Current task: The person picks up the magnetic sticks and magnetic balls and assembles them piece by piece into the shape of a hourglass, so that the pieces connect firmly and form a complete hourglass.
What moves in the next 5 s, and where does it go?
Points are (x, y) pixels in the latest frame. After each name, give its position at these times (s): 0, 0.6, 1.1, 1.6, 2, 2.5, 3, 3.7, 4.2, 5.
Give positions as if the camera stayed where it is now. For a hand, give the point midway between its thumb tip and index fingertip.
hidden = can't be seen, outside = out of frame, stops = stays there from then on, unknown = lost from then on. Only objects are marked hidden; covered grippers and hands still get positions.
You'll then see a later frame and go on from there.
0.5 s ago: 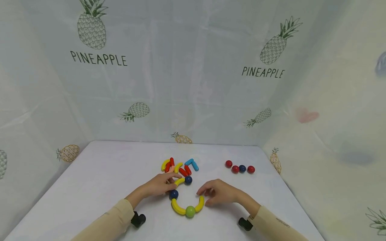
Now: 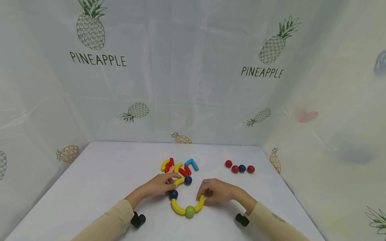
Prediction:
left hand: (179, 186) (179, 187) (179, 187) (179, 187) (179, 188) (179, 188) (179, 188) (179, 183) (180, 178) (181, 177)
right hand: (201, 205) (200, 201) (196, 195) (195, 189) stops

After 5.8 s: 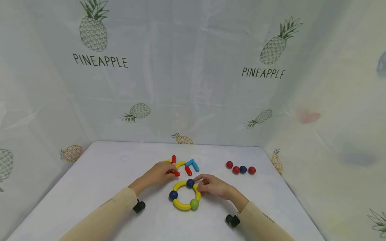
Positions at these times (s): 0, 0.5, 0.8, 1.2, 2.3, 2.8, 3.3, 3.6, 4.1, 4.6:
short red magnetic stick: (176, 173) (175, 173) (175, 176) (176, 183) (173, 181) stops
left hand: (177, 178) (175, 177) (175, 179) (176, 187) (173, 186) stops

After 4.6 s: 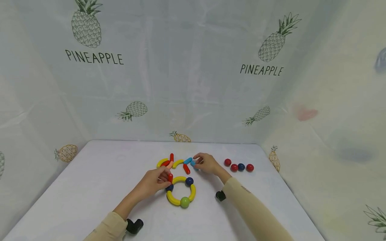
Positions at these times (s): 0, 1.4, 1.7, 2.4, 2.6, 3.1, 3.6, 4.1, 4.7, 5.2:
short light blue magnetic stick: (194, 164) (193, 172) (190, 173) (190, 175) (191, 174) (190, 175) (189, 172) (187, 171) (185, 171) (183, 170)
right hand: (194, 165) (193, 174) (192, 176) (191, 178) (191, 178) (191, 177) (190, 175) (186, 173) stops

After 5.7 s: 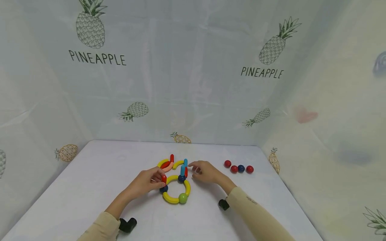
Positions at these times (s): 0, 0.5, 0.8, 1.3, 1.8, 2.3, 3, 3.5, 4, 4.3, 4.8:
short red magnetic stick: (186, 173) (186, 173) (188, 173) (191, 177) (194, 178) (192, 180) (187, 187) stops
right hand: (190, 174) (188, 175) (189, 176) (190, 179) (194, 181) (191, 184) (187, 192) (190, 191) (189, 191) (196, 187) (223, 166)

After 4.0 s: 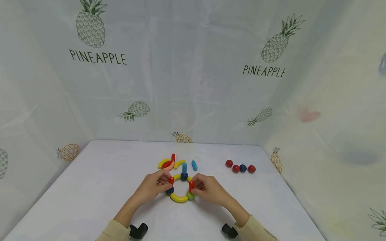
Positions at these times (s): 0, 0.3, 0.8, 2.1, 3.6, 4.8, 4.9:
red magnetic ball: (229, 163) (229, 163) (229, 163) (208, 159) (182, 166) (177, 172) (178, 172)
right hand: (191, 191) (197, 187) (225, 165) (207, 162) (183, 169) (178, 175) (178, 175)

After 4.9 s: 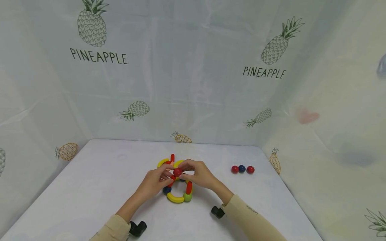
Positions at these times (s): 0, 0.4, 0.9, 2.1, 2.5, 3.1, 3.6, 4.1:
red magnetic ball: (177, 172) (177, 173) (178, 173) (181, 177) stops
left hand: (174, 178) (174, 178) (175, 178) (178, 182) stops
right hand: (178, 175) (179, 175) (188, 182) (186, 188) (186, 189) (187, 188) (195, 172) (194, 165)

